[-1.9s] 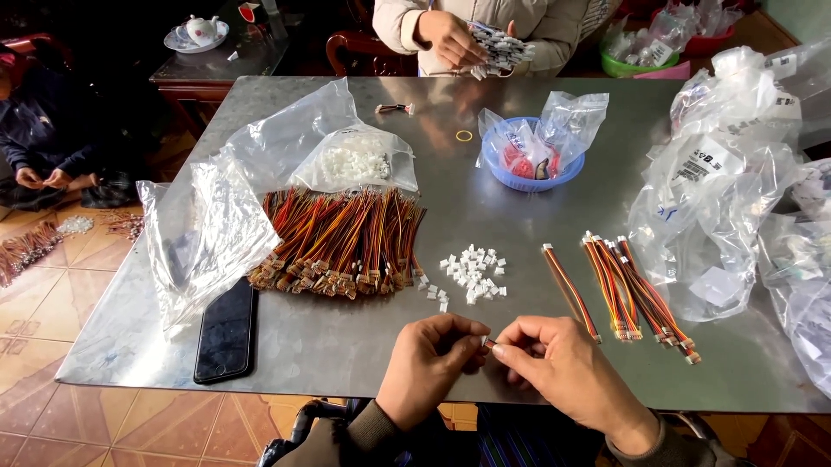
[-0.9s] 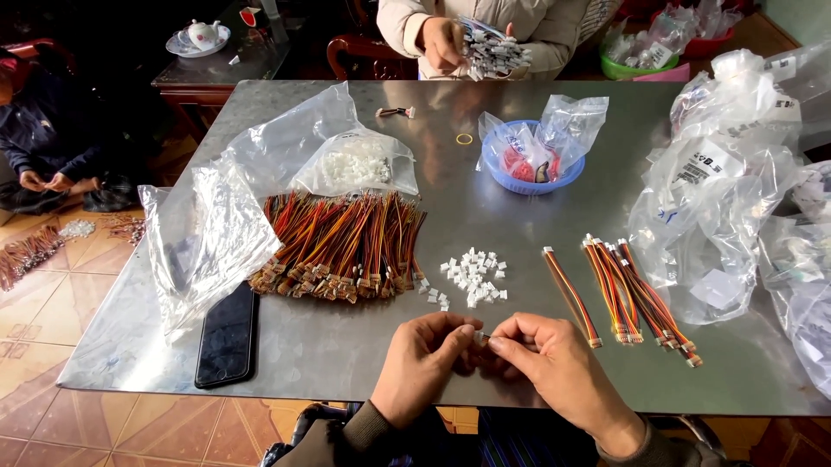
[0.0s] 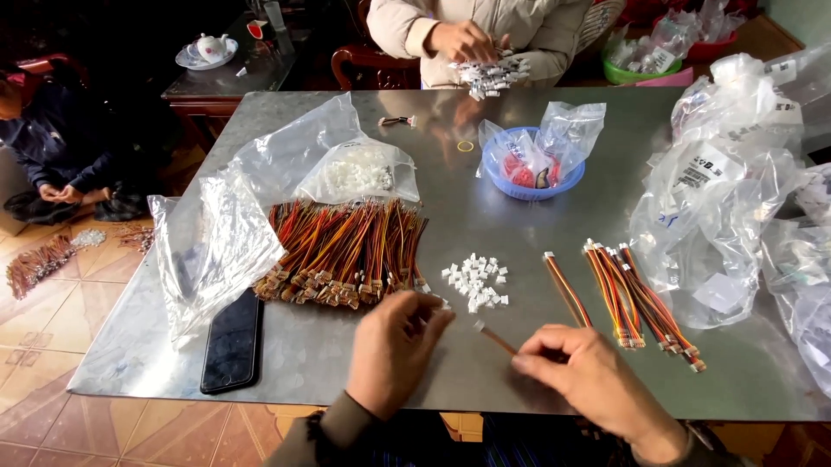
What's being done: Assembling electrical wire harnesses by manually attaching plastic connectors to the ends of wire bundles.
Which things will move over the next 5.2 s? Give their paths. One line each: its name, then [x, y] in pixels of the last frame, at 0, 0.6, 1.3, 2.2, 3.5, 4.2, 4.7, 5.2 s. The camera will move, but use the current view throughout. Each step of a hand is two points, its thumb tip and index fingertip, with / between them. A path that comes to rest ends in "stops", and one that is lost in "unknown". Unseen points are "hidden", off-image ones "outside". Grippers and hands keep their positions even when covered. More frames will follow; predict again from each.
red, orange and black wire bundle: [514, 353] [571, 295] [577, 302] stops
red, orange and black wire bundle: hidden hidden [498, 319] [510, 400] [540, 367] [506, 352] stops
small white plastic connector: [479, 326] [548, 259] stops
left hand: [452, 316]/[441, 317] [348, 269]/[340, 279] [486, 375]/[460, 370] [501, 360]/[497, 353] [445, 320]/[438, 327] [478, 339]/[486, 336] [479, 342]/[487, 341] [482, 349]/[492, 344]
right hand: [515, 363]/[516, 374] [568, 310]/[577, 308] [481, 366]/[482, 376] [493, 375]/[499, 387] [508, 346]/[516, 363] [498, 353]/[501, 369] [500, 352]/[502, 369] [506, 355]/[511, 376]

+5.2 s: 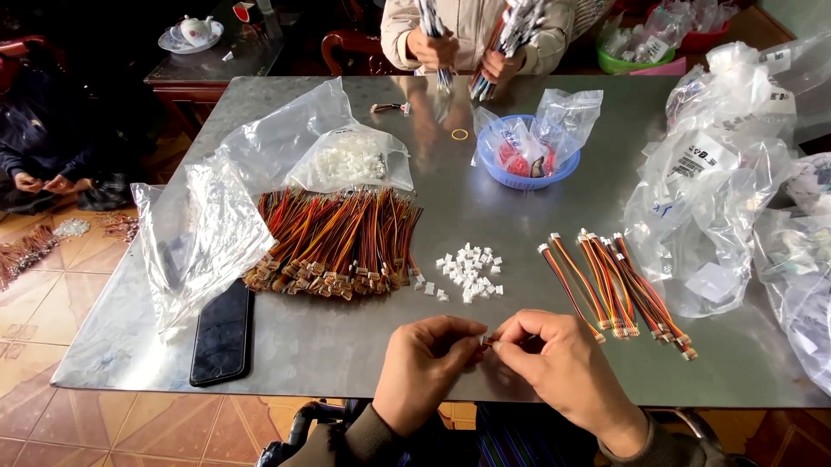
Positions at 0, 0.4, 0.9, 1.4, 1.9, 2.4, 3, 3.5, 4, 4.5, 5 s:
red, orange and black wire bundle: [497, 344] [493, 340] [492, 338] [495, 344] [494, 343] [495, 345] [495, 349] [533, 330] [569, 299] stops
red, orange and black wire bundle: hidden hidden hidden hidden hidden hidden hidden hidden hidden [340, 247] [497, 307]
small white plastic connector: [483, 339] [479, 338] [480, 336] [481, 339] [479, 337] [480, 337] [482, 342] [500, 288] [537, 250] stops
left hand: [476, 340]/[487, 335] [475, 335]/[483, 336] [475, 334]/[485, 334] [475, 336]/[484, 334] [473, 333]/[483, 333] [476, 334]/[483, 334] [475, 338]/[483, 338] [443, 302]/[438, 290] [329, 271]/[326, 279] [330, 265]/[336, 264] [474, 356]/[453, 350]
right hand: [500, 345]/[505, 366] [495, 342]/[499, 352] [493, 338]/[490, 351] [490, 341]/[494, 359] [488, 341]/[491, 361] [486, 344]/[494, 359] [484, 349]/[491, 366] [525, 331]/[527, 345] [566, 308]/[577, 307] [571, 309]/[582, 308] [475, 356]/[471, 360]

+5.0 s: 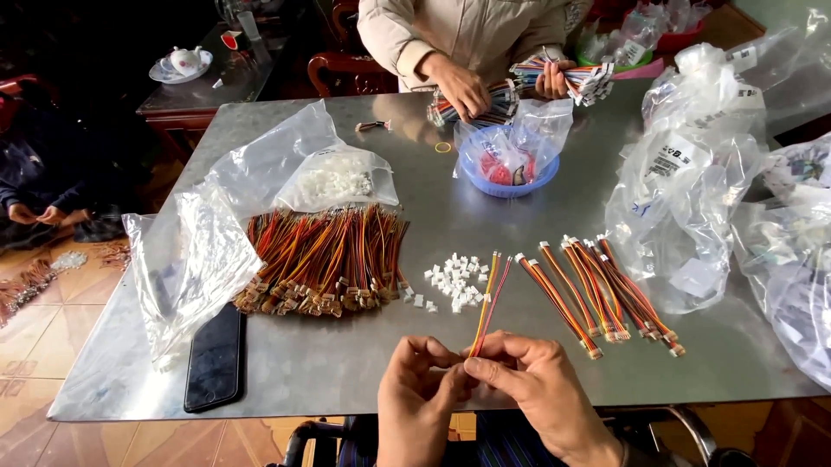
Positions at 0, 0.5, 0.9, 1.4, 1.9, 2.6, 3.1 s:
red, orange and black wire bundle: [486, 315] [503, 356] [502, 404] [506, 416] [532, 378] [535, 376] [528, 370]
left hand: [466, 366]/[445, 362] [491, 400]/[473, 397] [485, 364]/[478, 359] [482, 359]/[478, 372] [434, 314]/[438, 309] [450, 308]/[444, 311] [461, 344]/[461, 338]
right hand: [466, 366]/[462, 370] [503, 335]/[503, 335] [485, 372]/[497, 386] [488, 377]/[502, 397] [496, 352]/[505, 368] stops

